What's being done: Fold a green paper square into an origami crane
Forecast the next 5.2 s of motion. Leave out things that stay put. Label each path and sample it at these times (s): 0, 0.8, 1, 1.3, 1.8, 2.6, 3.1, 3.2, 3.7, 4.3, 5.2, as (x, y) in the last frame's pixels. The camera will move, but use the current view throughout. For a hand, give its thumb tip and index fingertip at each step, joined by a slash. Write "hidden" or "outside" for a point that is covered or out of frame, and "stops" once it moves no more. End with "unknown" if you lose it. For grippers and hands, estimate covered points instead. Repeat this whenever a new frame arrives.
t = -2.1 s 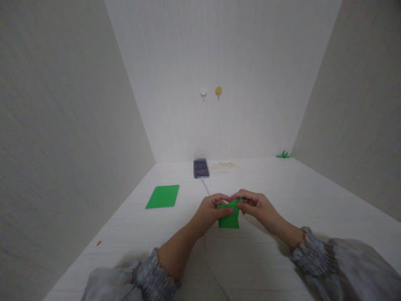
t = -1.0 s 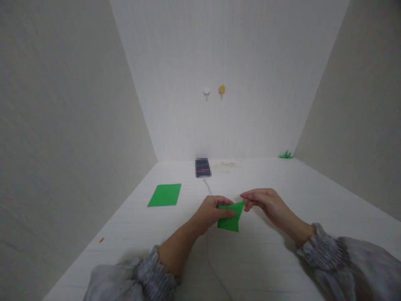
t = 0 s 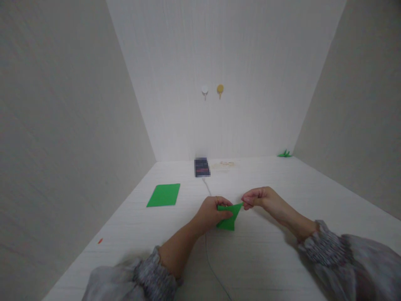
partly folded green origami paper: (228, 217) (227, 215) (229, 216) (232, 217) (225, 214) (233, 214) (234, 212) (235, 212) (234, 217) (228, 215) (226, 205)
left hand: (233, 215)/(232, 207) (233, 214)/(232, 207) (235, 215)/(233, 207) (237, 217)/(236, 208) (231, 213)/(229, 205) (237, 220)/(230, 198) (234, 227)/(229, 201) (233, 227)/(229, 201) (235, 215)/(230, 198) (232, 218)/(226, 198) (229, 206)/(218, 191)
right hand: (242, 198)/(242, 201) (245, 195)/(248, 200) (240, 197)/(243, 204) (241, 202)/(246, 209) (244, 192)/(247, 200) (238, 200)/(241, 205) (239, 199)/(241, 204) (239, 199)/(241, 204) (235, 202)/(239, 205) (237, 199)/(245, 208) (235, 200)/(243, 208)

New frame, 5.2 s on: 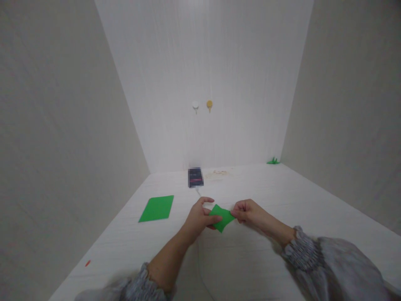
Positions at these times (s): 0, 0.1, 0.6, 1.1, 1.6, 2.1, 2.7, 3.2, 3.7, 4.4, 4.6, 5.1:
partly folded green origami paper: (221, 217) (221, 215) (229, 213) (230, 208) (230, 208) (230, 209) (232, 211) (233, 214) stops
left hand: (224, 218)/(213, 203) (220, 213)/(209, 200) (224, 213)/(218, 201) (206, 194)/(201, 191) (223, 205)/(221, 206) (219, 200)/(221, 206) (224, 208)/(222, 203) (225, 212)/(225, 206) (225, 212)/(225, 207) (224, 211)/(224, 208) (224, 210)/(224, 208) (222, 207)/(220, 199)
right hand: (229, 212)/(238, 219) (230, 210)/(238, 218) (228, 215)/(227, 216) (230, 210)/(229, 213) (229, 211)/(230, 215) (231, 209)/(232, 215) (232, 210)/(228, 212) (233, 211)/(228, 214) stops

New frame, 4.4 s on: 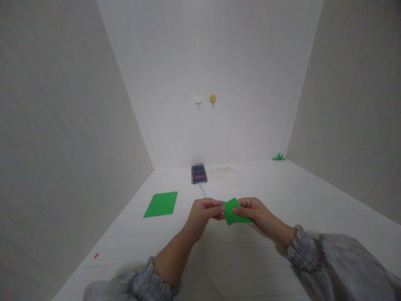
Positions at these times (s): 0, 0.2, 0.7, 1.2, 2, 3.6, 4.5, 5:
partly folded green origami paper: (234, 212) (235, 212) (234, 211) (234, 211) (234, 213) (233, 222) stops
left hand: (225, 207)/(225, 204) (224, 206)/(225, 204) (222, 203)/(221, 196) (218, 200)/(216, 192) (223, 202)/(218, 193) (228, 222)/(234, 220) (228, 226)/(233, 230) (235, 225)/(232, 225)
right hand: (234, 209)/(228, 211) (233, 209)/(228, 211) (233, 210)/(229, 212) (233, 209)/(230, 211) (233, 212)/(230, 214) (241, 231)/(240, 231) (238, 218)/(239, 223) (239, 219)/(239, 223)

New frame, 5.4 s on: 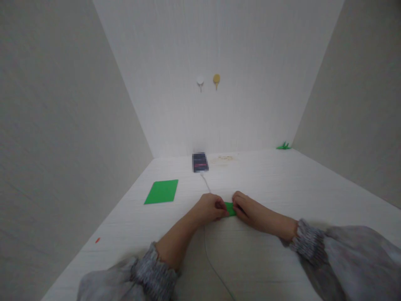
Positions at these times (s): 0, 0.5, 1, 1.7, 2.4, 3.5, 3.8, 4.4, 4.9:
partly folded green origami paper: (230, 209) (230, 209) (230, 207) (230, 206) (228, 208) (229, 211) (227, 212) (233, 208) (229, 201)
left hand: (230, 215)/(226, 213) (229, 214)/(227, 214) (228, 214)/(227, 213) (234, 212)/(227, 212) (226, 215)/(225, 207) (222, 220)/(223, 209) (220, 221)/(221, 209) (224, 212)/(223, 203) (225, 191)/(224, 191)

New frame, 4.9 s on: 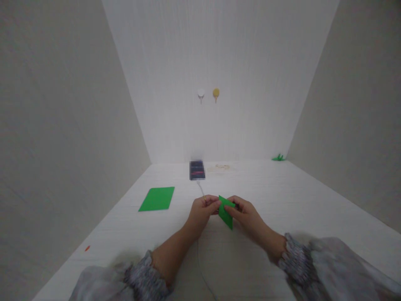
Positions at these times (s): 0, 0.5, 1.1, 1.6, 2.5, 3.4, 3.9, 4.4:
left hand: (223, 202)/(222, 202) (222, 197)/(224, 199) (224, 199)/(224, 202) (221, 199)/(223, 202) (219, 192)/(219, 199) (222, 196)/(220, 196) (226, 203)/(225, 202) (226, 203)/(224, 202)
right hand: (224, 205)/(225, 209) (229, 206)/(222, 202) (229, 207)/(221, 201) (230, 214)/(218, 205) (228, 211)/(218, 201) (231, 212)/(223, 206) (228, 205)/(226, 206) (229, 205)/(228, 208)

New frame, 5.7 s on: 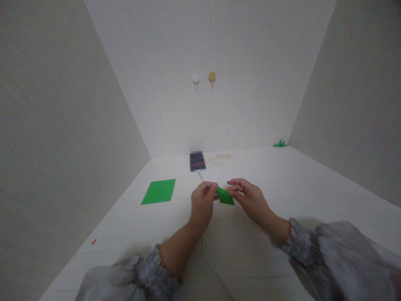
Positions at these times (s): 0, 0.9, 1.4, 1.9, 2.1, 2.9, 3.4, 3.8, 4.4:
partly folded green origami paper: (224, 196) (225, 197) (233, 205) (233, 205) (235, 207) (232, 204) (235, 213) (231, 208) (228, 192)
left hand: (218, 184)/(218, 188) (221, 187)/(221, 191) (228, 198)/(225, 198) (222, 194)/(220, 196) (218, 191)/(214, 189) (221, 201)/(210, 191) (226, 208)/(219, 195) (228, 209)/(217, 196) (225, 198)/(214, 191)
right hand: (230, 191)/(228, 185) (223, 195)/(224, 198) (225, 201)/(228, 204) (228, 204)/(230, 206) (229, 205)/(231, 207) (228, 203)/(231, 205) (231, 211)/(234, 213) (229, 203)/(229, 205) (229, 196)/(231, 182)

